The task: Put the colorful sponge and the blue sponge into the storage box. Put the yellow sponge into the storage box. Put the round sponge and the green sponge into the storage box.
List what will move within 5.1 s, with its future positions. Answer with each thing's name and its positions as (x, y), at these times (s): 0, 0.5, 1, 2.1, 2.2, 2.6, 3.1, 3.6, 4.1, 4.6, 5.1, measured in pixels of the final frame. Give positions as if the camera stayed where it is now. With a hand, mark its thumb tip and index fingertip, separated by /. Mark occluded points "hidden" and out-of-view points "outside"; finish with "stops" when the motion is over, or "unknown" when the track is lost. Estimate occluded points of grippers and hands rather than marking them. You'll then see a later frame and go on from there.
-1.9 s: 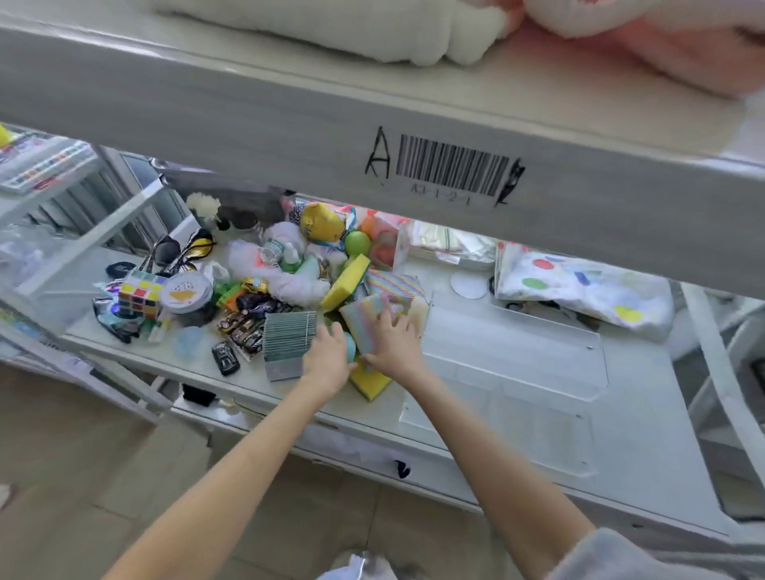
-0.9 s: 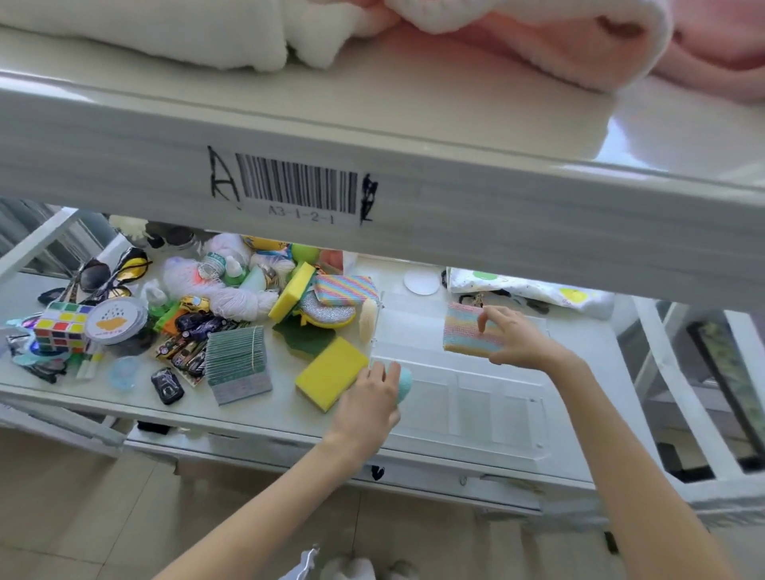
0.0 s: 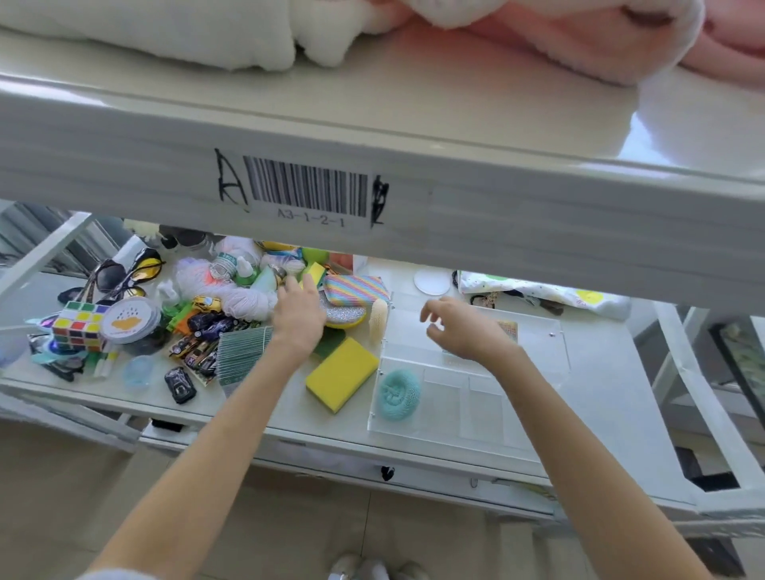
yellow rectangular sponge: (342, 373) (331, 386) (304, 387) (526, 344) (532, 342) stops
yellow rectangular sponge: (311, 277) (304, 284) (330, 277) (419, 330) stops
rainbow diagonal-striped sponge: (355, 288) (355, 288) (355, 288) (355, 288) (355, 288) (400, 299) (468, 314) (455, 327) stops
round silver and yellow sponge: (342, 312) (342, 312) (342, 312) (342, 312) (342, 312) (342, 312) (342, 312) (342, 312) (344, 308) (291, 341) (274, 379)
wavy green sponge: (330, 342) (330, 342) (330, 342) (330, 342) (330, 342) (330, 342) (330, 342) (330, 342) (330, 342) (330, 342) (304, 328)
left hand: (322, 309)/(303, 279) (308, 291)/(290, 291) (325, 288)/(306, 285) (368, 289)/(360, 294) (346, 286)/(336, 300) (349, 291)/(340, 299) (422, 314)/(442, 299) (355, 306)/(361, 287) (338, 305)/(316, 294) (273, 336)/(256, 329) (257, 372)/(237, 369)
right hand: (432, 322)/(425, 318) (354, 377)/(325, 350) (321, 406)/(296, 353) (492, 332)/(484, 317) (470, 320)/(465, 307) (451, 312)/(459, 312) (520, 315)/(517, 311) (508, 340)/(501, 336) (494, 345)/(489, 343) (420, 333)/(412, 329) (294, 349)/(310, 320)

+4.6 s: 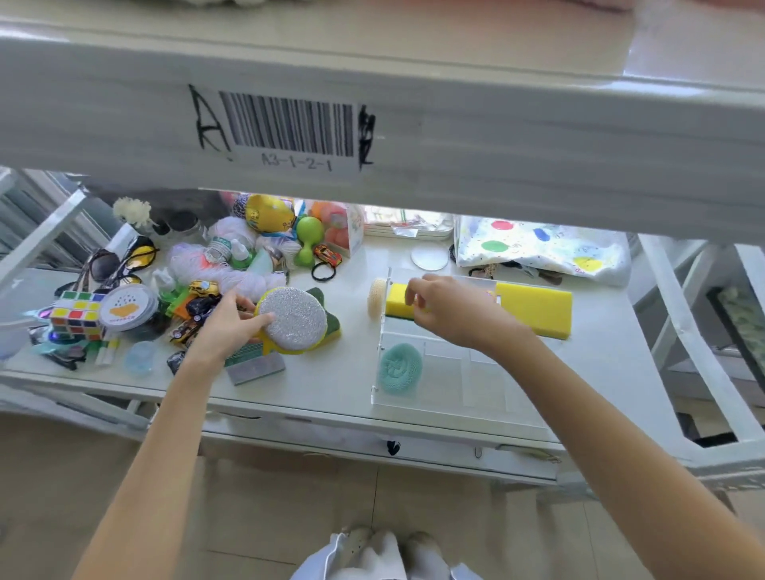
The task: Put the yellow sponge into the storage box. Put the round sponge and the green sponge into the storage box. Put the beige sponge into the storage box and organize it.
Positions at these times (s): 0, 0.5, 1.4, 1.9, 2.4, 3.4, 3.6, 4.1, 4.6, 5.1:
round silver and yellow sponge: (292, 319) (279, 357) (446, 375) (454, 360) (452, 370) stops
wavy green sponge: (325, 318) (302, 307) (533, 399) (503, 387) (507, 387) (496, 385) (502, 384) (517, 382) (532, 380) (532, 380)
beige round scrubber: (377, 299) (377, 299) (377, 299) (377, 299) (377, 299) (377, 299) (343, 301) (342, 300) (592, 403) (549, 390)
left hand: (273, 314)/(256, 308) (259, 350)/(239, 348) (432, 365)/(425, 346) (440, 362)/(442, 347) (472, 361)/(454, 346) (419, 349)/(405, 356) (343, 310)/(328, 303) (352, 317)/(333, 282) (602, 429)/(588, 369) (543, 400)/(541, 355)
right hand: (420, 303)/(411, 301) (295, 328)/(309, 299) (540, 430)/(524, 390) (519, 402)/(493, 381) (522, 394)/(505, 375) (494, 376)/(477, 359) (462, 365)/(445, 350) (487, 369)/(473, 359) (612, 416)/(596, 401) (622, 406)/(600, 395)

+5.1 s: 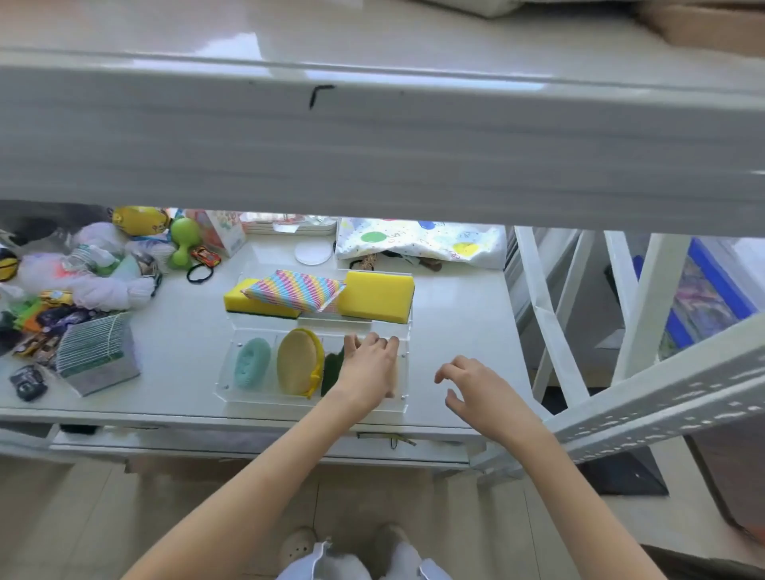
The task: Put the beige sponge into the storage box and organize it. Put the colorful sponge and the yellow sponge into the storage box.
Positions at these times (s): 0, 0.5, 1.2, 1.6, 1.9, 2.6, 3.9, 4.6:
yellow rectangular sponge: (377, 295) (377, 295) (377, 295) (377, 295) (377, 295) (377, 295) (369, 294) (344, 277)
rainbow diagonal-striped sponge: (294, 291) (294, 291) (294, 291) (294, 291) (294, 291) (294, 291) (306, 289) (276, 247)
beige round scrubber: (390, 373) (383, 374) (372, 376) stops
left hand: (391, 384)/(392, 340) (402, 373)/(408, 343) (253, 374)/(251, 337) (253, 378)/(260, 339) (256, 381)/(260, 340) (257, 381)/(258, 341) (292, 301)/(285, 266) (253, 253)/(260, 237)
right hand: (448, 383)/(435, 374) (426, 373)/(414, 362) (298, 361)/(308, 328) (301, 354)/(299, 327) (311, 361)/(308, 322) (354, 364)/(363, 338) (367, 313)/(375, 287) (344, 300)/(348, 266)

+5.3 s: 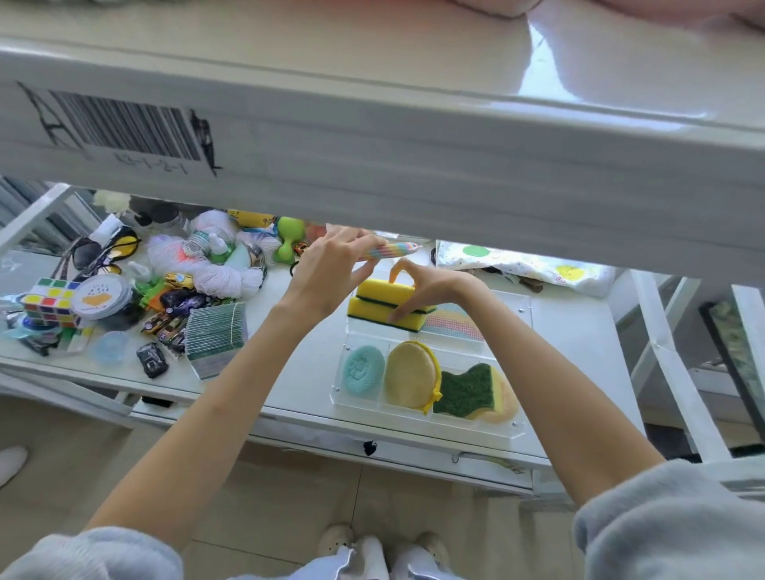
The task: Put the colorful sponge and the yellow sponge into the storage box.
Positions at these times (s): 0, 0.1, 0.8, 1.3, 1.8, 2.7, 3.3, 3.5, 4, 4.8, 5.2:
yellow rectangular sponge: (392, 295) (393, 294) (392, 287) (400, 298) (403, 298) (415, 293) (408, 299) (402, 300) stops
rainbow diagonal-striped sponge: (388, 250) (389, 249) (388, 246) (413, 260) (418, 258) (492, 308) (484, 312) (484, 312) (465, 310) (472, 313) (473, 313)
left hand: (377, 254)/(381, 237) (378, 251)/(382, 235) (377, 256)/(380, 234) (403, 267)/(410, 247) (410, 264)/(415, 244) (485, 339)/(492, 330) (418, 316)/(426, 269) (410, 325)/(414, 275) (406, 317)/(411, 270) (398, 315)/(408, 281) (395, 311)/(408, 291)
right hand: (386, 318)/(392, 280) (388, 316)/(394, 278) (394, 320)/(400, 268) (405, 322)/(406, 270) (402, 310)/(405, 292) (540, 322)/(539, 323) (531, 317)/(536, 320) (529, 310)/(531, 307) (474, 312)/(474, 294) (458, 328)/(457, 298) (459, 326)/(458, 298)

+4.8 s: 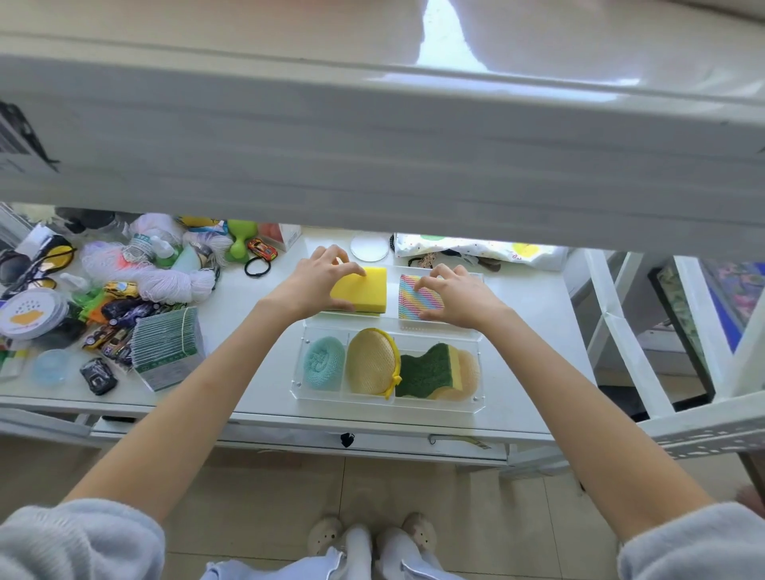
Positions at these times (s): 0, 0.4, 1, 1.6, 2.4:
left hand: (356, 306)/(364, 270) (352, 302)/(364, 280) (345, 307)/(355, 278) (347, 300)/(353, 277) (341, 300)/(353, 276)

